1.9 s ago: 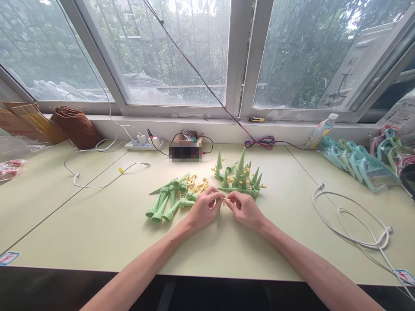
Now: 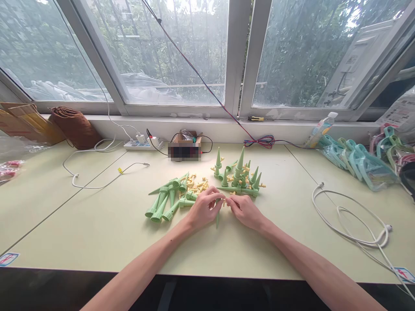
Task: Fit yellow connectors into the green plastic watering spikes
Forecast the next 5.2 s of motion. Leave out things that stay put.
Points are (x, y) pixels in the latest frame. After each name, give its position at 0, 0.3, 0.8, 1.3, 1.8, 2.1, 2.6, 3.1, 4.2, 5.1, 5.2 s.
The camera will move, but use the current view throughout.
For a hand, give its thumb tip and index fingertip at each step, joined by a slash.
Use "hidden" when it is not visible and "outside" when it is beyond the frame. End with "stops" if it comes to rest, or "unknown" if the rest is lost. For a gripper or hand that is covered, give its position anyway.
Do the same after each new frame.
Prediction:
right hand: (227, 198)/(229, 210) (225, 202)/(227, 203) (228, 197)/(231, 209) (227, 199)/(229, 207) (226, 200)/(229, 202) (228, 199)/(231, 207) (226, 200)/(228, 203) (228, 198)/(230, 208) (229, 197)/(234, 209) (229, 193)/(238, 206) (229, 194)/(239, 207)

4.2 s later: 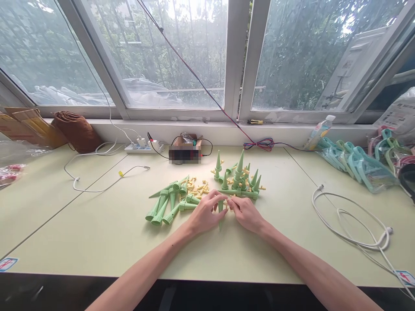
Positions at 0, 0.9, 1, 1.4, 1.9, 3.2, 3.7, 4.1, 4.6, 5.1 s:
green plastic watering spike: (221, 211) (223, 213) (222, 213) (221, 209) (221, 209) (221, 209) (221, 206) (220, 204) (221, 195) (227, 194)
left hand: (225, 209)/(230, 202) (225, 204)/(228, 200) (225, 204)/(227, 200) (216, 194)/(218, 190) (199, 162)/(191, 153) (205, 182)/(208, 177) (213, 214)/(220, 222) (219, 210)/(219, 219) (222, 189)/(218, 195) (228, 190)/(226, 193)
right hand: (230, 200)/(235, 212) (230, 196)/(239, 209) (229, 197)/(239, 209) (228, 200)/(239, 210) (227, 202)/(238, 213) (221, 214)/(221, 216) (232, 195)/(236, 206) (235, 192)/(238, 204) (243, 188)/(241, 199) (238, 191)/(237, 202)

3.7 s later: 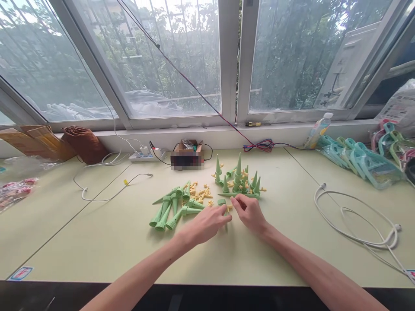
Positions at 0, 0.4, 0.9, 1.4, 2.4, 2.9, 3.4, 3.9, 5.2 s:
green plastic watering spike: (223, 209) (222, 207) (222, 198) (228, 197) stops
yellow connector: (230, 207) (229, 205) hidden hidden (235, 201) stops
green plastic watering spike: (195, 205) (195, 205) (195, 205) (195, 205) (195, 205) (199, 208) (199, 206) (168, 194) (167, 180)
left hand: (215, 218)/(223, 225) (221, 213)/(221, 223) (223, 193)/(220, 198) (229, 193)/(227, 196) (198, 201)/(202, 204) (197, 207)/(203, 208) (198, 205)/(201, 209) (204, 186)/(198, 187) (195, 167)/(193, 174)
right hand: (232, 198)/(238, 209) (235, 195)/(240, 207) (243, 190)/(242, 201) (239, 193)/(238, 204) (225, 215)/(220, 209) (226, 214)/(221, 209) (226, 212)/(222, 209) (223, 215)/(219, 220) (206, 203)/(203, 207)

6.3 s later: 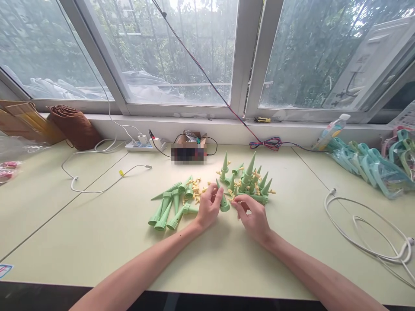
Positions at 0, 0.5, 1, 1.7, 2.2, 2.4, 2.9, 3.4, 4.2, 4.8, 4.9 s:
left hand: (223, 189)/(219, 196) (224, 190)/(220, 196) (225, 191)/(221, 196) (226, 192)/(222, 197) (226, 196)/(226, 200) (227, 198)/(225, 204) (226, 199)/(223, 205) (225, 193)/(221, 199) stops
right hand: (235, 202)/(234, 204) (232, 206)/(233, 206) (231, 206)/(231, 206) (230, 207)/(229, 210) (231, 206)/(229, 210) (231, 206)/(230, 210) (232, 205)/(231, 212) (230, 208)/(227, 198) (231, 207)/(226, 204) (229, 209)/(226, 207) (229, 209)/(226, 208)

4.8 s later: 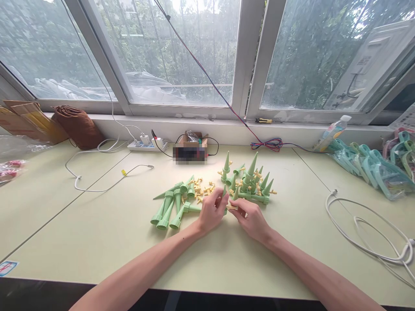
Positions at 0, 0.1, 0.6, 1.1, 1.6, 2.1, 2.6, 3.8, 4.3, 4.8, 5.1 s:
green plastic watering spike: (225, 201) (225, 201) (226, 200) (228, 201) (230, 199) (231, 207) (233, 205) (230, 203) (231, 204) stops
yellow connector: (231, 207) (231, 207) (231, 207) (234, 203) (235, 199) (236, 202) stops
left hand: (227, 196)/(225, 200) (227, 196)/(225, 200) (229, 199)/(228, 203) (226, 201)/(235, 195) (225, 190)/(228, 193) (232, 197)/(231, 196) (233, 202)/(234, 195) (224, 195)/(231, 210) (227, 197)/(235, 204) (233, 206)/(236, 197) (232, 213)/(235, 198)
right hand: (231, 208)/(228, 206) (230, 209)/(228, 208) (232, 207)/(233, 217) (236, 201)/(236, 211) (238, 201)/(235, 206) (239, 201)/(239, 211) (241, 199)/(240, 210) (238, 202)/(238, 213) (239, 201)/(240, 214) (241, 200)/(243, 212) (240, 199)/(243, 212)

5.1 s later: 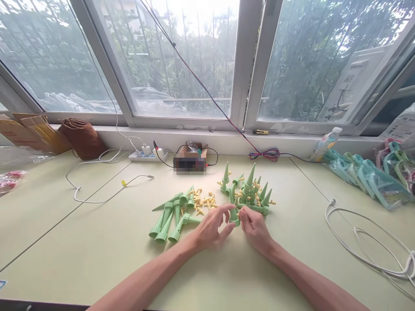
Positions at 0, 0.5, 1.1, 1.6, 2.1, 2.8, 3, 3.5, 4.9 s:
left hand: (233, 225)/(235, 209) (230, 218)/(229, 201) (232, 219)/(237, 217) (223, 206)/(228, 202) (232, 209)/(231, 211) (233, 217)/(234, 215) (232, 216)/(233, 208) (226, 203)/(233, 222) (233, 211)/(233, 208)

